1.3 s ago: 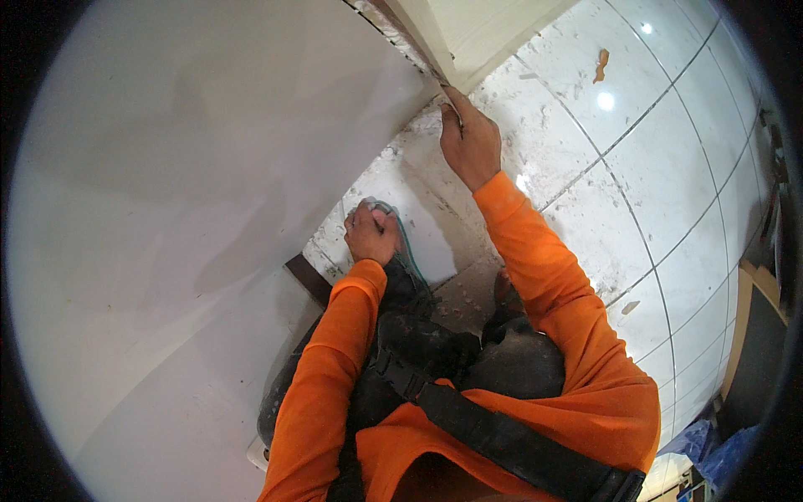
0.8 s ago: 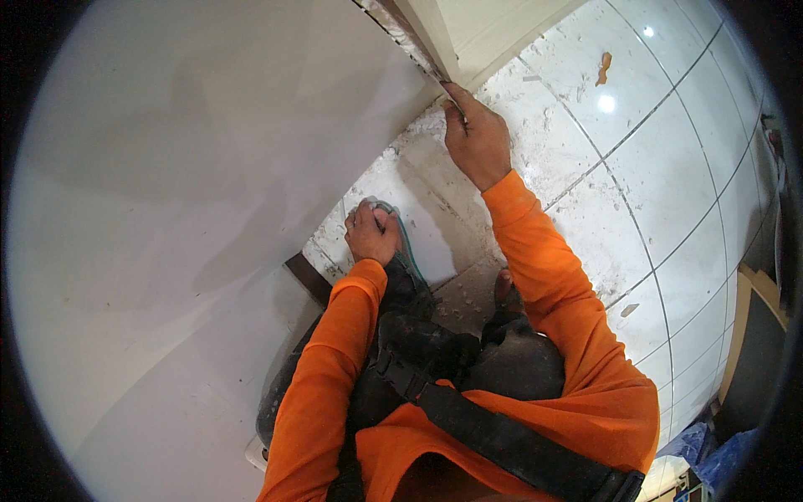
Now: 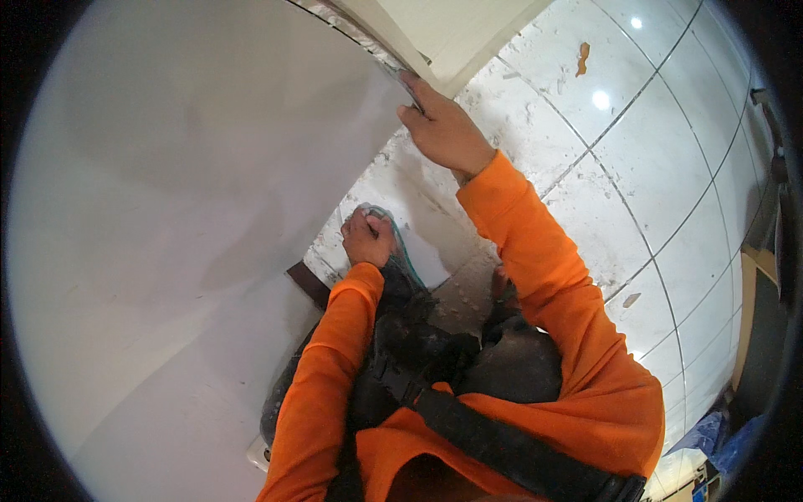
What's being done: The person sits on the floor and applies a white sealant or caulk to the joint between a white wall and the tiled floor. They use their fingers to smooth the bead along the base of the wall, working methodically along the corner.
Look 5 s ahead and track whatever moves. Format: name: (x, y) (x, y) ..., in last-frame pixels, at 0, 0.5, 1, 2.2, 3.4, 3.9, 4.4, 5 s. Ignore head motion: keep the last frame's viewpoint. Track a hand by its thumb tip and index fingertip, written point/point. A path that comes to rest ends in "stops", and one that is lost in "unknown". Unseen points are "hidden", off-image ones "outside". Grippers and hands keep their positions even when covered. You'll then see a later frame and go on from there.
putty knife with wooden handle: (419, 107) (391, 139) (429, 128) (430, 115) (441, 115) (434, 110) (464, 160) (459, 155)
left hand: (384, 220)/(362, 209) (387, 223)/(365, 209) (387, 219)/(366, 209) (387, 220)/(365, 207) (389, 218)/(365, 208) (385, 218)/(363, 207) (387, 220)/(364, 209) (465, 139)/(446, 134)
right hand: (409, 108)/(404, 81) (377, 110)/(403, 88) (407, 115)/(418, 88) (423, 116)/(424, 95) (435, 117)/(443, 113) (425, 116)/(438, 113) (459, 182)/(464, 161) (465, 185)/(466, 152)

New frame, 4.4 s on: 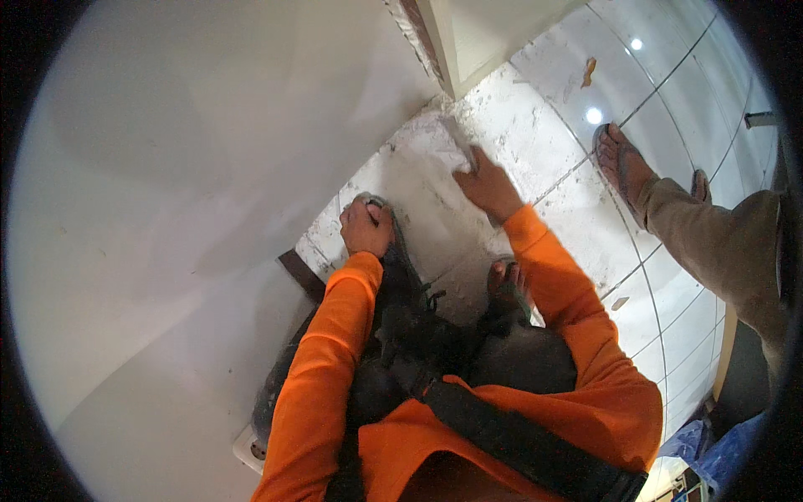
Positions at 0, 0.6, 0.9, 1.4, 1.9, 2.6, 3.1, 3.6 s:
putty knife with wooden handle: (469, 156) (466, 149) (482, 136) (481, 115) (467, 112) (422, 143) (418, 122) (468, 141)
left hand: (385, 210)/(362, 199) (473, 135)/(451, 130) (468, 111)/(463, 113) (472, 109)/(470, 97) (459, 103)/(468, 93) (433, 124)/(433, 123) (424, 136)/(423, 121) (474, 139)/(466, 127)
right hand: (463, 176)/(469, 156) (472, 179)/(474, 147) (488, 161)/(488, 140) (493, 130)/(494, 118) (471, 122)/(479, 114) (396, 211)/(408, 163) (419, 210)/(431, 180) (478, 175)/(482, 153)

